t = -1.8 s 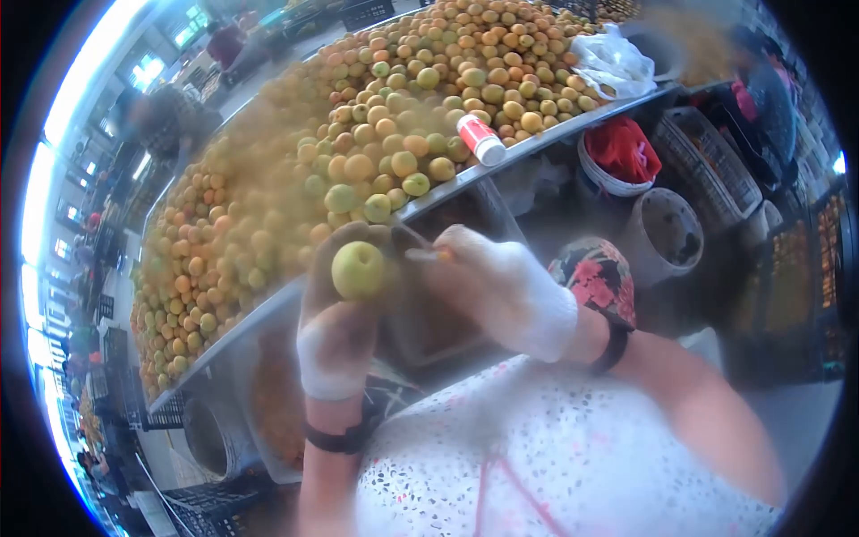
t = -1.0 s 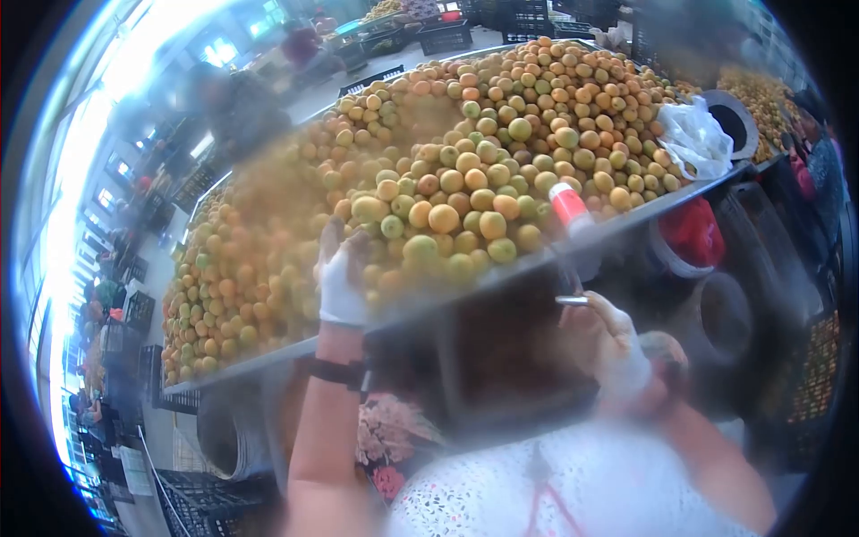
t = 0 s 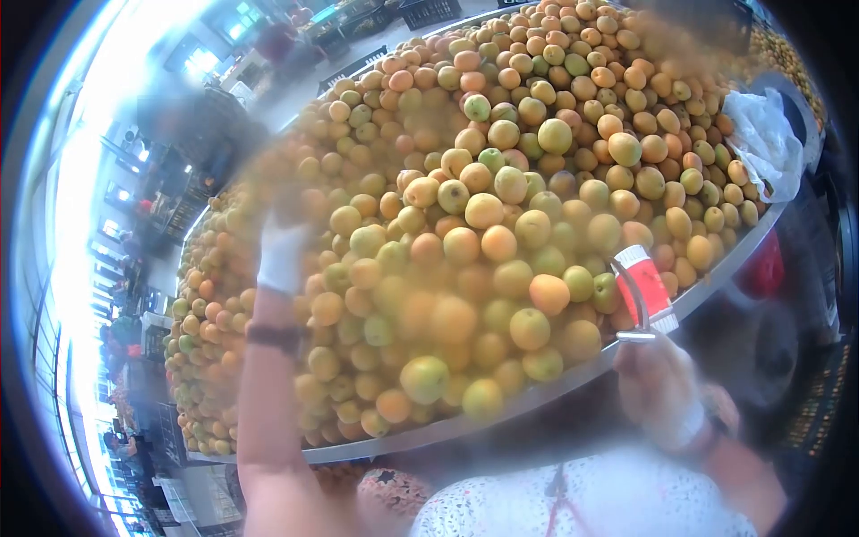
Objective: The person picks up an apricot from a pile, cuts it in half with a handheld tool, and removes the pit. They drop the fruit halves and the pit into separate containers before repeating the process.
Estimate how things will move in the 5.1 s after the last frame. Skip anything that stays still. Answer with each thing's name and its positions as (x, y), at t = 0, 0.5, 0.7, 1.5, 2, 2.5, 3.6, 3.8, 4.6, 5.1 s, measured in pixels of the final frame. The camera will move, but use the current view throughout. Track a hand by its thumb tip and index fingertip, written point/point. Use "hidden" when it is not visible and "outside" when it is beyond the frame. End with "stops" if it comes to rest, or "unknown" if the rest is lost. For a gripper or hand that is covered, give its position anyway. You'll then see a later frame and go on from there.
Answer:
red-handled pitting knife: (640, 332) (598, 461) outside outside outside outside outside outside outside hidden
orange apricot: hidden (459, 453) outside outside outside outside outside outside hidden outside
left hand: (319, 226)/(312, 189) (470, 494)/(462, 408) outside/(527, 499) outside outside outside outside outside unknown
right hand: (652, 346)/(621, 350) (603, 477)/(589, 474) outside outside outside outside outside outside outside outside

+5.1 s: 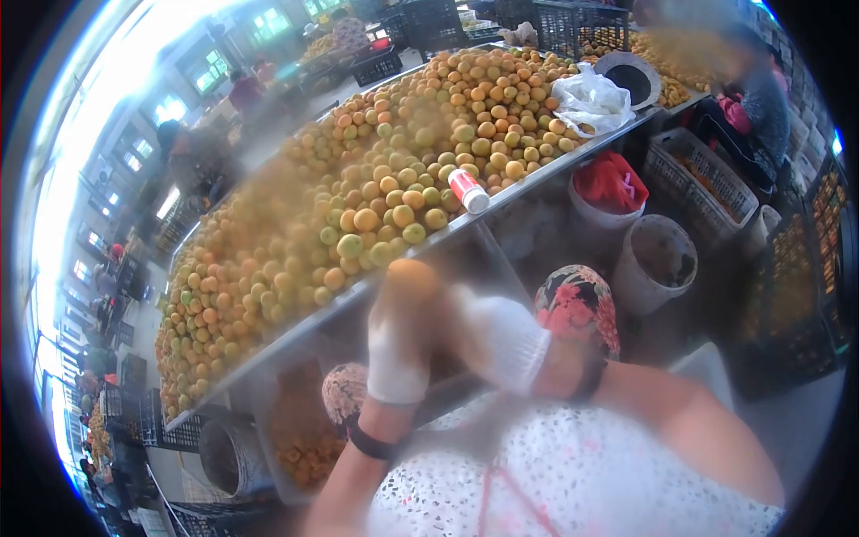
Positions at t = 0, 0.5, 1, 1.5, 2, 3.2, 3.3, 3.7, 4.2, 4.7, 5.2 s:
red-handled pitting knife: hidden hidden hidden hidden (446, 303) (374, 286) (358, 296) (310, 353) (370, 323) (364, 312) (366, 339)
orange apricot: (411, 281) (407, 292) (420, 294) (430, 280) (429, 280) (381, 325) (363, 342) (321, 385) (357, 367) (376, 358) (390, 370)
left hand: (388, 280)/(428, 275) (385, 286)/(420, 285) (399, 286)/(428, 288) (410, 275)/(434, 272) (406, 280)/(439, 270) (376, 329)/(380, 286) (345, 335)/(368, 291) (300, 381)/(313, 346) (322, 375)/(351, 351) (402, 370)/(367, 325) (380, 350)/(386, 324)
right hand: (439, 324)/(450, 311) (437, 334)/(451, 322) (445, 336)/(460, 325) (456, 325)/(467, 311) (456, 327)/(464, 304) (370, 302)/(380, 300) (354, 322)/(365, 320) (309, 386)/(314, 353) (361, 353)/(352, 326) (367, 350)/(366, 330) (394, 363)/(380, 335)

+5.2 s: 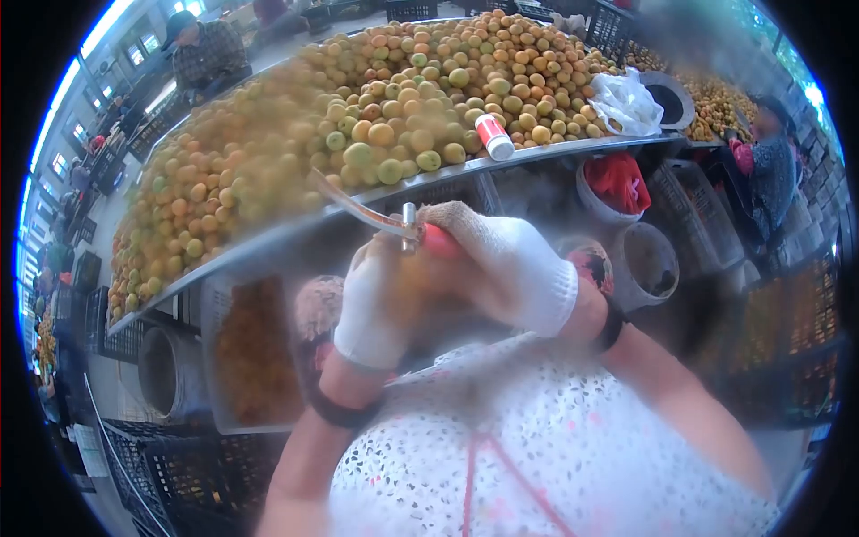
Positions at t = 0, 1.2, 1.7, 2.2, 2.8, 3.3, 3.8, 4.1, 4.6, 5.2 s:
red-handled pitting knife: (407, 230) (452, 193) (467, 175) (457, 182) (460, 210) (459, 193) (452, 172) (424, 204) (450, 221) (460, 223)
yellow-green apricot: hidden hidden hidden (424, 178) (434, 221) (433, 204) (390, 179) (399, 182) (417, 194) (440, 188)
left hand: (412, 251)/(418, 226) (316, 160)/(311, 154) (388, 124)/(384, 109) (429, 199)/(424, 153) (445, 258)/(440, 191) (430, 231)/(430, 174) (391, 189)/(396, 162) (402, 193)/(397, 159) (428, 209)/(415, 170) (413, 174)/(451, 183)
right hand: (434, 265)/(426, 228) (454, 212)/(467, 211) (468, 191)/(476, 190) (472, 199)/(465, 201) (469, 241)/(473, 247) (460, 213)/(458, 227) (462, 188)/(449, 219) (447, 235)/(444, 238) (462, 256)/(456, 254) (464, 245)/(465, 243)

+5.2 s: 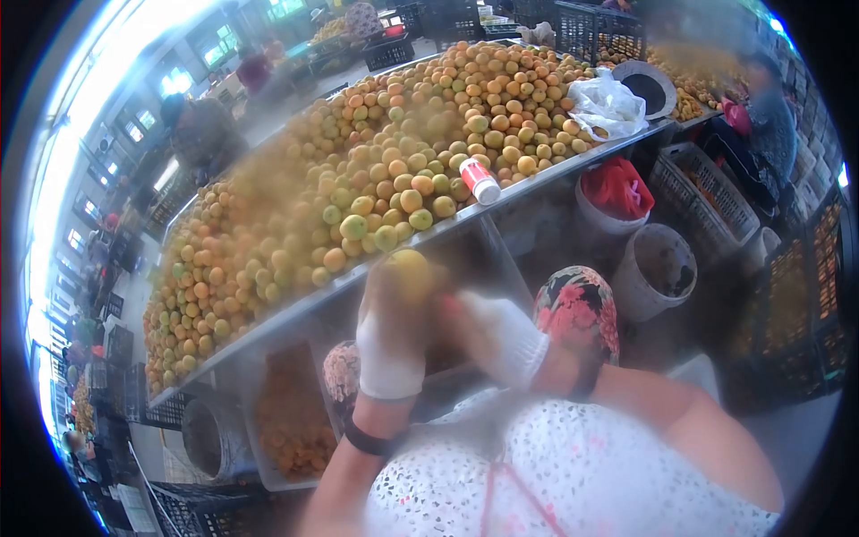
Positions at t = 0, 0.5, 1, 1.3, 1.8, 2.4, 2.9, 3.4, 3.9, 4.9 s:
red-handled pitting knife: (438, 295) (431, 308) (442, 308) (439, 301) (440, 303) (446, 301) (458, 286) (475, 271) (455, 281) (429, 267)
yellow-green apricot: (407, 274) (395, 287) (408, 285) (406, 279) (406, 285) (409, 282) (419, 262) (443, 247) (418, 255) (407, 238)
left hand: (376, 270)/(420, 263) (353, 283)/(409, 278) (370, 275)/(401, 262) (361, 271)/(408, 267) (407, 281)/(418, 268) (416, 276)/(425, 266) (397, 274)/(403, 251) outside/(520, 528) (397, 333)/(367, 260) (386, 232)/(410, 229)
right hand: (442, 318)/(448, 312) (431, 329)/(436, 313) (443, 329)/(452, 325) (441, 326)/(453, 319) (443, 326)/(446, 321) (447, 322)/(450, 319) (457, 309)/(451, 309) (476, 296)/(465, 290) (456, 303)/(447, 302) (433, 287)/(437, 287)

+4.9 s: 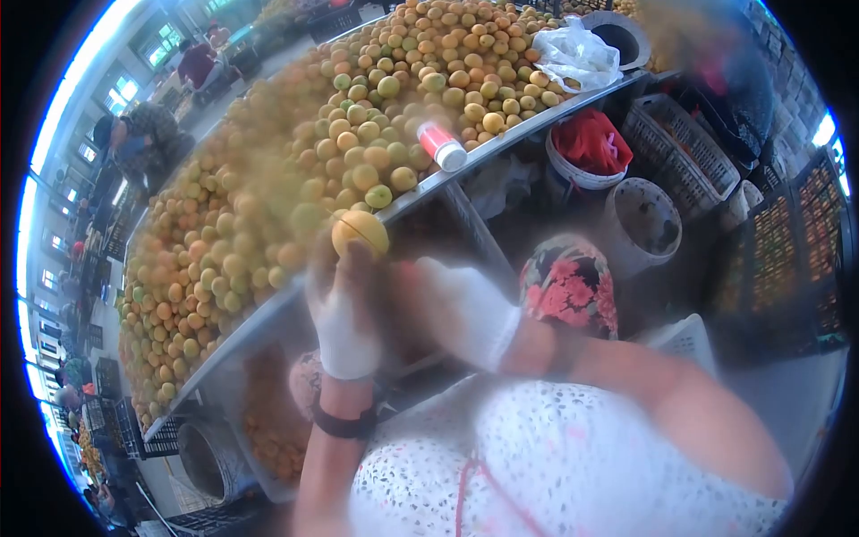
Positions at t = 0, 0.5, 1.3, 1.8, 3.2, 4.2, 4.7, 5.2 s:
red-handled pitting knife: (393, 263) (381, 214) (305, 323) hidden (428, 275) (548, 239) (496, 234) (513, 221)
yellow-green apricot: (360, 236) (381, 277) (371, 303) (366, 315) (400, 314) (396, 320) (396, 305) (312, 304)
brown apricot pit: hidden hidden hidden hidden hidden hidden (391, 289) (417, 275)
left hand: (330, 236)/(364, 222) (367, 299)/(350, 258) (297, 320)/(330, 297) (322, 289)/(363, 287) (372, 272)/(405, 271) (362, 299)/(381, 262) (371, 270)/(395, 243) (312, 295)/(307, 279)
right hand: (402, 288)/(407, 285) (386, 244)/(378, 237) (307, 343)/(309, 326) (355, 290)/(373, 273) (423, 288)/(424, 253) (455, 240)/(451, 291) (459, 209)/(462, 243) (452, 209)/(452, 237)

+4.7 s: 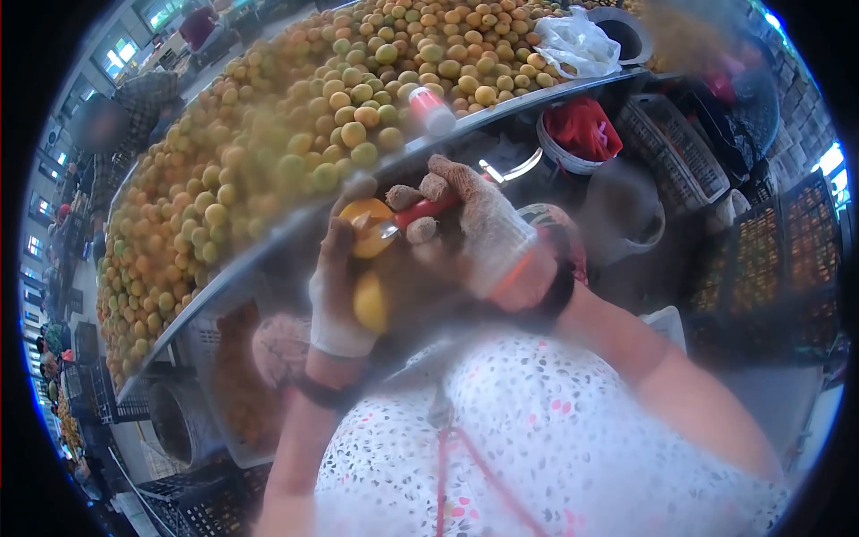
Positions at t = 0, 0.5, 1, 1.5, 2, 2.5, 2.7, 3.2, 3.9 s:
red-handled pitting knife: (472, 181) (490, 172) (446, 187) (413, 149) (330, 183) (340, 200) (379, 173) (411, 134) (402, 123)
yellow-green apricot: (368, 242) (288, 247) hidden hidden hidden hidden hidden hidden hidden
green apricot: hidden hidden hidden hidden (283, 209) (293, 216) (261, 200) hidden hidden
brown apricot pit: (365, 226) (392, 218) hidden hidden hidden hidden hidden hidden hidden
left hand: (347, 202)/(374, 183) (288, 238)/(285, 223) (163, 270)/(157, 267) (236, 153)/(230, 144) (278, 233)/(285, 174) (301, 240)/(290, 182) (268, 206)/(260, 185) (284, 145)/(282, 123) (264, 99)/(265, 91)
right hand: (439, 155)/(439, 186) (433, 155)/(430, 183) (402, 213)/(405, 210) (399, 172)/(400, 178) (339, 202)/(339, 210) (351, 224)/(352, 238) (393, 197)/(378, 208) (414, 146)/(412, 163) (397, 136)/(397, 140)

